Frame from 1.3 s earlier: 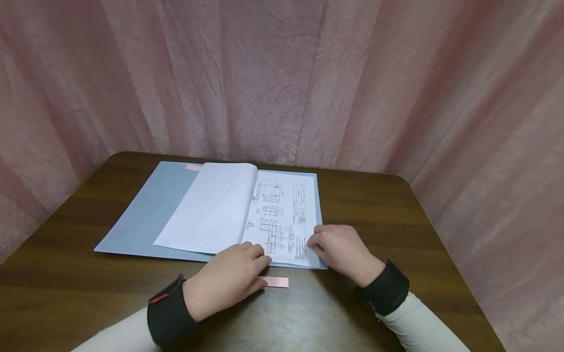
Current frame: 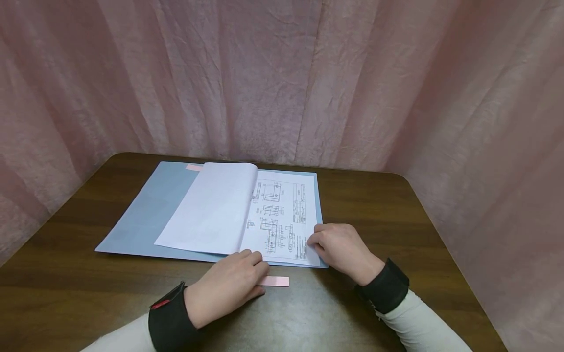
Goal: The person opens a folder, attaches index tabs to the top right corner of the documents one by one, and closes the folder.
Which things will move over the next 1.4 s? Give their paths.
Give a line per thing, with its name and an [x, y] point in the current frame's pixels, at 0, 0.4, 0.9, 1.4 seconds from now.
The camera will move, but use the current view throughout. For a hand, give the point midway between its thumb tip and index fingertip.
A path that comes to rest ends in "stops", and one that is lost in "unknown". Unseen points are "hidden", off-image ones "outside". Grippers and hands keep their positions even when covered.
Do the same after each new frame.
left hand: [263, 284] [261, 282] [263, 279] [263, 271]

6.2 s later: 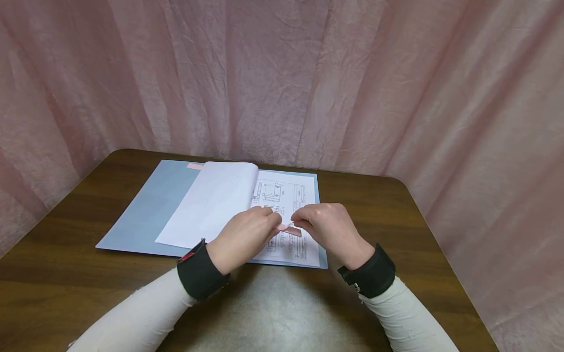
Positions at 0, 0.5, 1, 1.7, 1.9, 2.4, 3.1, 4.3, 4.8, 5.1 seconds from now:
pink index tab pad: [289, 231] [288, 228] [285, 227] [285, 226] [285, 226] [285, 226] [285, 227] [287, 235] [280, 234] [277, 244]
single pink index tab: hidden hidden hidden hidden hidden hidden [286, 223] [288, 221] [291, 215] [295, 216]
left hand: [278, 230] [275, 228] [275, 228] [275, 228] [275, 227] [274, 227] [278, 227] [279, 234] [274, 234] [269, 243]

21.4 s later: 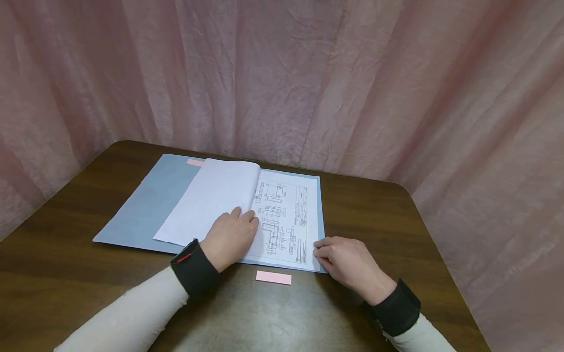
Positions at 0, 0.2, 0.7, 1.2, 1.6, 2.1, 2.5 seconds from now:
left hand: [249, 229] [250, 227] [255, 230] [270, 253] [271, 274] [264, 279] [263, 280]

